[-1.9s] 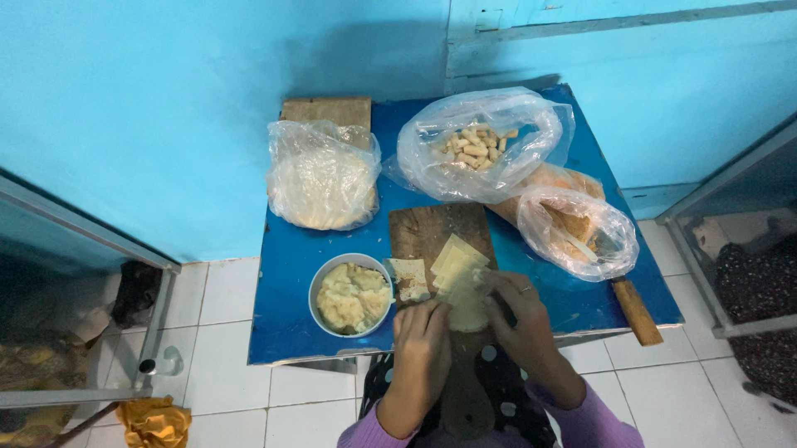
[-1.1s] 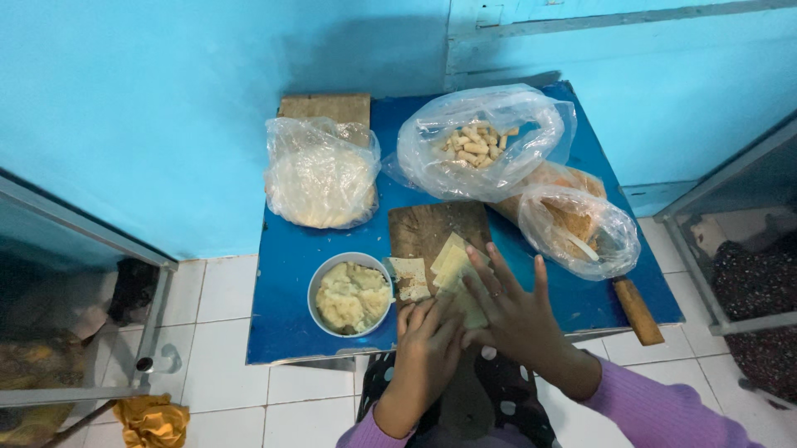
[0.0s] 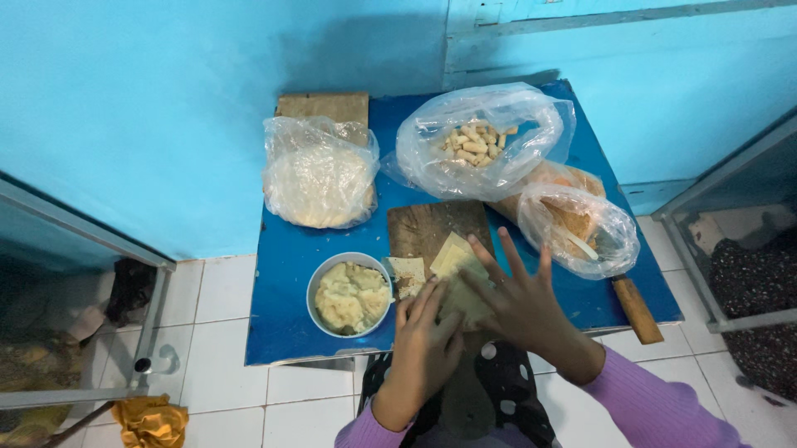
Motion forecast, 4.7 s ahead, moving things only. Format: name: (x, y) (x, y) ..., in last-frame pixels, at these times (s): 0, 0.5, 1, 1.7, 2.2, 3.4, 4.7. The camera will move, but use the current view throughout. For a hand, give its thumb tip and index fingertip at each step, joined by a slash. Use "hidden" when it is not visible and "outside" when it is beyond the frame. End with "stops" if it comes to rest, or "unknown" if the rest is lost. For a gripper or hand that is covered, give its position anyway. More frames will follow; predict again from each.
small plastic spoon: (577, 241) (577, 241) (577, 241) (577, 241) (577, 241) (577, 241) (609, 237)
right hand: (469, 325)/(464, 271) (468, 293)/(462, 249) (462, 285)/(461, 234) (461, 278)/(455, 231) (469, 298)/(455, 261) (391, 321)/(384, 309) (615, 238)/(624, 215)

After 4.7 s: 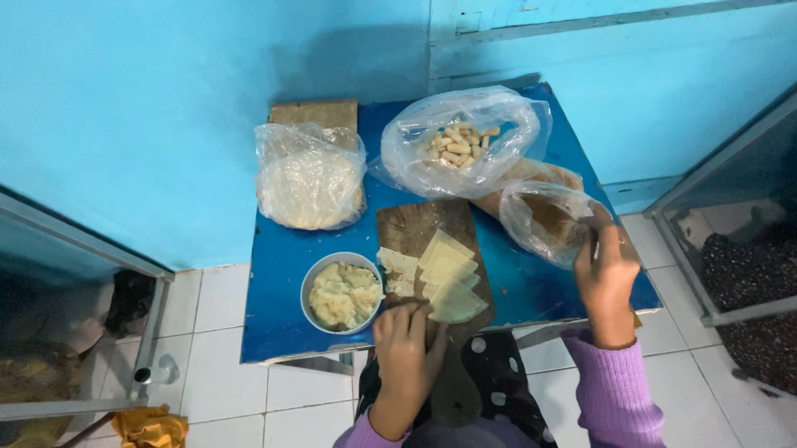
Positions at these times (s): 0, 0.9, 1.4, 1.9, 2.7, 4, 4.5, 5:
small plastic spoon: (583, 228) (543, 273) (473, 299) (496, 289) (568, 232) stops
thin pale yellow pastry wrapper: (458, 305) (461, 307) (462, 308) (464, 307) (461, 304) (447, 298) (448, 297) (447, 292)
left hand: (443, 326)/(430, 307) (438, 317)/(431, 303) (436, 312)/(430, 295) (440, 311)/(433, 293) (448, 313)/(447, 303) (436, 324)/(447, 303) (442, 320)/(447, 305) (442, 309)/(443, 298)
right hand: (589, 229)/(595, 207) (591, 280)/(607, 260) (518, 311)/(535, 287) (537, 296)/(554, 276) (477, 312)/(488, 279) (461, 321)/(457, 289) (460, 321)/(460, 284) (460, 304)/(456, 269)

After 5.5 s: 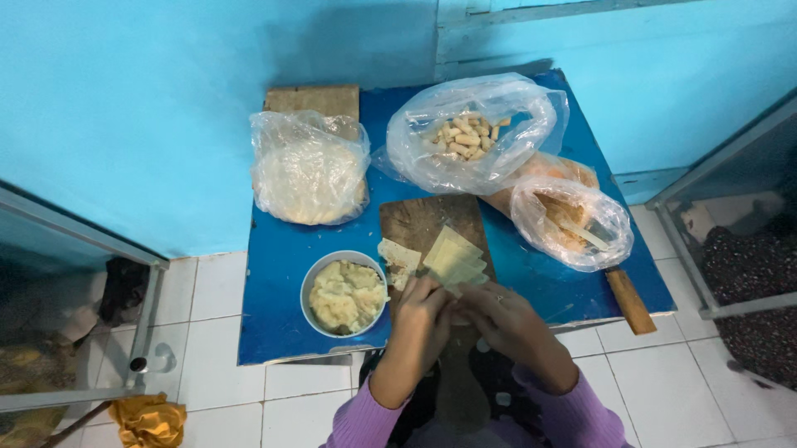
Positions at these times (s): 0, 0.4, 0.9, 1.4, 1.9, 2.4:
thin pale yellow pastry wrapper: (452, 292) (456, 292) (455, 282) (452, 280) (451, 273) (472, 268)
left hand: (448, 305)/(449, 300) (447, 311)/(452, 301) (446, 297)/(447, 288) (448, 297)/(448, 289) (443, 290)/(447, 276) (443, 306)/(440, 274)
right hand: (466, 314)/(464, 293) (469, 303)/(460, 263) (470, 299)/(461, 266) (464, 295)/(457, 269) (464, 293)/(457, 265) (478, 276)/(487, 241)

